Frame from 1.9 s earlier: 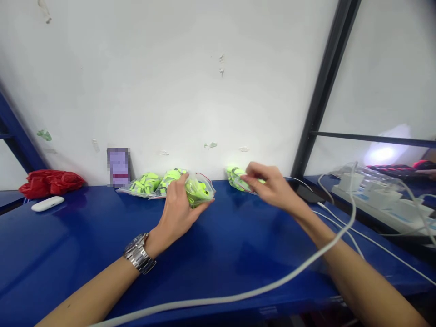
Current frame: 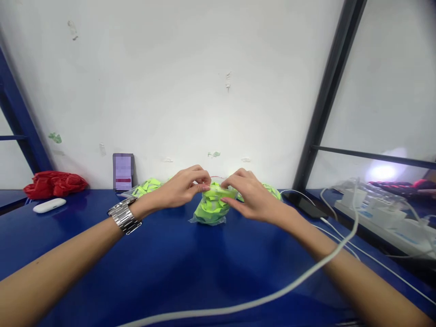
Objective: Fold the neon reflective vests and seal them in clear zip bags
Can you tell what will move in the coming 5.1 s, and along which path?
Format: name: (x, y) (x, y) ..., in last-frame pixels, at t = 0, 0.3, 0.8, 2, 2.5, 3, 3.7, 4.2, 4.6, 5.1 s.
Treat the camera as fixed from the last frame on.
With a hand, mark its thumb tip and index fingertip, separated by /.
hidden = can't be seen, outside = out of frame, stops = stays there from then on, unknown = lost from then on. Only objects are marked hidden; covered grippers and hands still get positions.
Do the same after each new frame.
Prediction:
clear zip bag packed with a neon vest: (212, 204) (208, 212) (206, 212) (216, 206) (216, 201) (216, 198) (211, 199) (208, 200) (208, 202) (205, 200)
left hand: (210, 186)/(208, 190) (208, 181)/(205, 185) (202, 183)/(204, 188) (203, 182)/(199, 183) (205, 177)/(196, 183) (198, 176)/(197, 179) (192, 179)/(193, 182) (188, 181)/(189, 184) (189, 180)/(190, 184) (191, 183)/(190, 187)
right hand: (223, 201)/(223, 193) (218, 202)/(221, 203) (218, 217)/(218, 214) (238, 184)/(238, 185) (235, 181)/(236, 185) (232, 181)/(235, 185) (232, 182)/(232, 186) (230, 182)/(230, 186) (232, 183)/(231, 189) (229, 185)/(228, 191)

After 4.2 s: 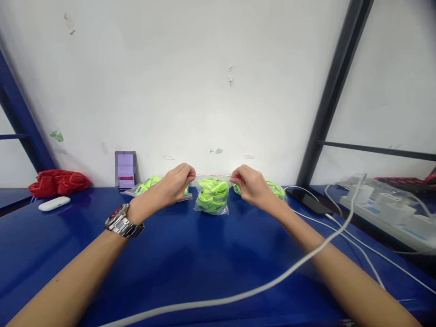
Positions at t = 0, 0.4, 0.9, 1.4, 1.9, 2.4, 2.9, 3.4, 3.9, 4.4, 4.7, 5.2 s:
clear zip bag packed with a neon vest: (212, 196) (212, 199) (209, 197) (208, 197) (211, 197) (213, 198) (212, 199) (211, 199) (214, 203) stops
left hand: (191, 178)/(192, 181) (193, 177)/(194, 180) (195, 180)/(194, 184) (198, 184)/(201, 185) (201, 185)/(201, 189) (202, 188)/(203, 191) (205, 189)/(207, 192) (204, 189)/(205, 193) (209, 196)/(209, 200) (197, 198)/(207, 203) (208, 199)/(209, 204) (201, 208)/(209, 212)
right hand: (234, 178)/(235, 182) (236, 179)/(235, 185) (234, 182)/(232, 187) (231, 183)/(226, 185) (233, 185)/(228, 189) (233, 187)/(230, 192) (225, 189)/(225, 194) (224, 189)/(225, 194) (221, 193)/(223, 199) (222, 196)/(221, 203) (222, 199)/(222, 204) (229, 207)/(224, 209)

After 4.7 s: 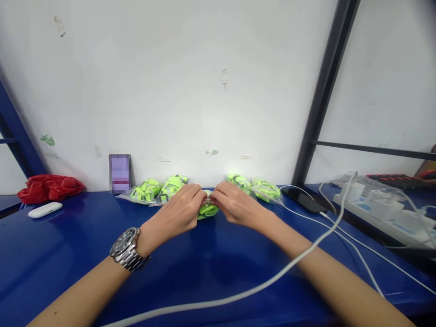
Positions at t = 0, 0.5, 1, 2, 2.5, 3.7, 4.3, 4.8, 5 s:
clear zip bag packed with a neon vest: (207, 207) (209, 206) (207, 202) (200, 193) stops
neon reflective vest with black buckle: (239, 183) (239, 183) (239, 183) (236, 185) (223, 204) (220, 207) (218, 212) stops
clear zip bag: (240, 183) (240, 183) (240, 183) (237, 186) (220, 218) (213, 211) (211, 216) (212, 212) (214, 212)
left hand: (201, 202)/(202, 207) (195, 210)/(203, 215) (181, 216)/(196, 209) (200, 206)/(205, 192) (224, 222)/(223, 226) (210, 216)/(209, 207) (220, 220)/(221, 207) (212, 222)/(211, 212) (211, 224)/(213, 219)
right hand: (215, 200)/(215, 205) (223, 208)/(218, 210) (226, 213)/(221, 214) (245, 195)/(243, 195) (214, 211)/(223, 218) (232, 192)/(233, 201) (231, 190)/(240, 203) (234, 188)/(239, 199) (237, 188)/(240, 197)

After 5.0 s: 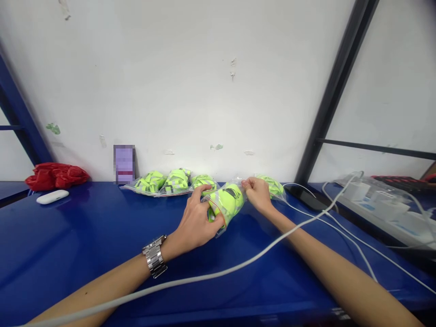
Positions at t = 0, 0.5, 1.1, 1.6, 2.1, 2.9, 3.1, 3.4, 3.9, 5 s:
neon reflective vest with black buckle: (225, 203) (229, 212) (220, 220) (222, 223) (209, 245) (197, 213) (199, 217) (200, 212) stops
clear zip bag: (226, 202) (232, 202) (234, 201) (231, 200) (231, 207) (250, 198) (255, 193) (253, 197) (250, 197) (233, 194)
left hand: (218, 214)/(220, 210) (222, 220)/(220, 225) (199, 230)/(195, 245) (229, 246)/(226, 207) (194, 267)/(213, 243) (204, 219)/(214, 206) (225, 197)/(228, 192) (245, 195)/(242, 187) (240, 205)/(233, 203) (231, 213)/(230, 215)
right hand: (243, 181)/(246, 191) (245, 183)/(245, 192) (244, 185)/(244, 193) (231, 189)/(234, 182) (235, 196)/(234, 187) (250, 196)/(234, 186) (257, 194)/(247, 174) (261, 193)/(250, 182) (251, 194)/(246, 185) (227, 195)/(227, 190)

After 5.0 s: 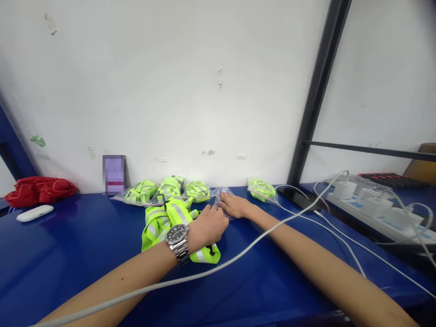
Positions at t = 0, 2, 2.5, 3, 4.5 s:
neon reflective vest with black buckle: (177, 229) (194, 183) (191, 197) (183, 209) (214, 210)
left hand: (222, 221)/(221, 223) (181, 154)/(177, 152) (214, 216)/(202, 217) (197, 251)/(191, 230) (186, 178)/(192, 177)
right hand: (219, 202)/(219, 197) (221, 195)/(223, 209) (212, 223)/(225, 225) (201, 248)/(195, 229) (225, 201)/(216, 205)

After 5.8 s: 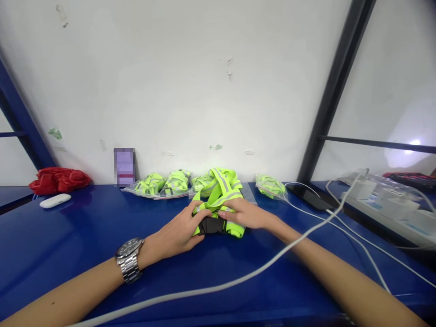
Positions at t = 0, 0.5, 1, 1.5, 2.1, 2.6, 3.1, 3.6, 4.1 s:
left hand: (199, 231)/(212, 215) (200, 227)/(206, 211) (201, 227)/(209, 211) (190, 221)/(201, 206) (191, 219)/(203, 205) (196, 221)/(207, 206) (197, 223)/(208, 207) (185, 231)/(202, 209) (216, 211)/(223, 222)
right hand: (219, 213)/(225, 218) (215, 232)/(212, 219) (218, 233)/(220, 223) (232, 221)/(233, 213) (226, 227)/(224, 221) (209, 233)/(212, 223) (205, 237)/(212, 228) (223, 233)/(218, 220) (227, 210)/(222, 204)

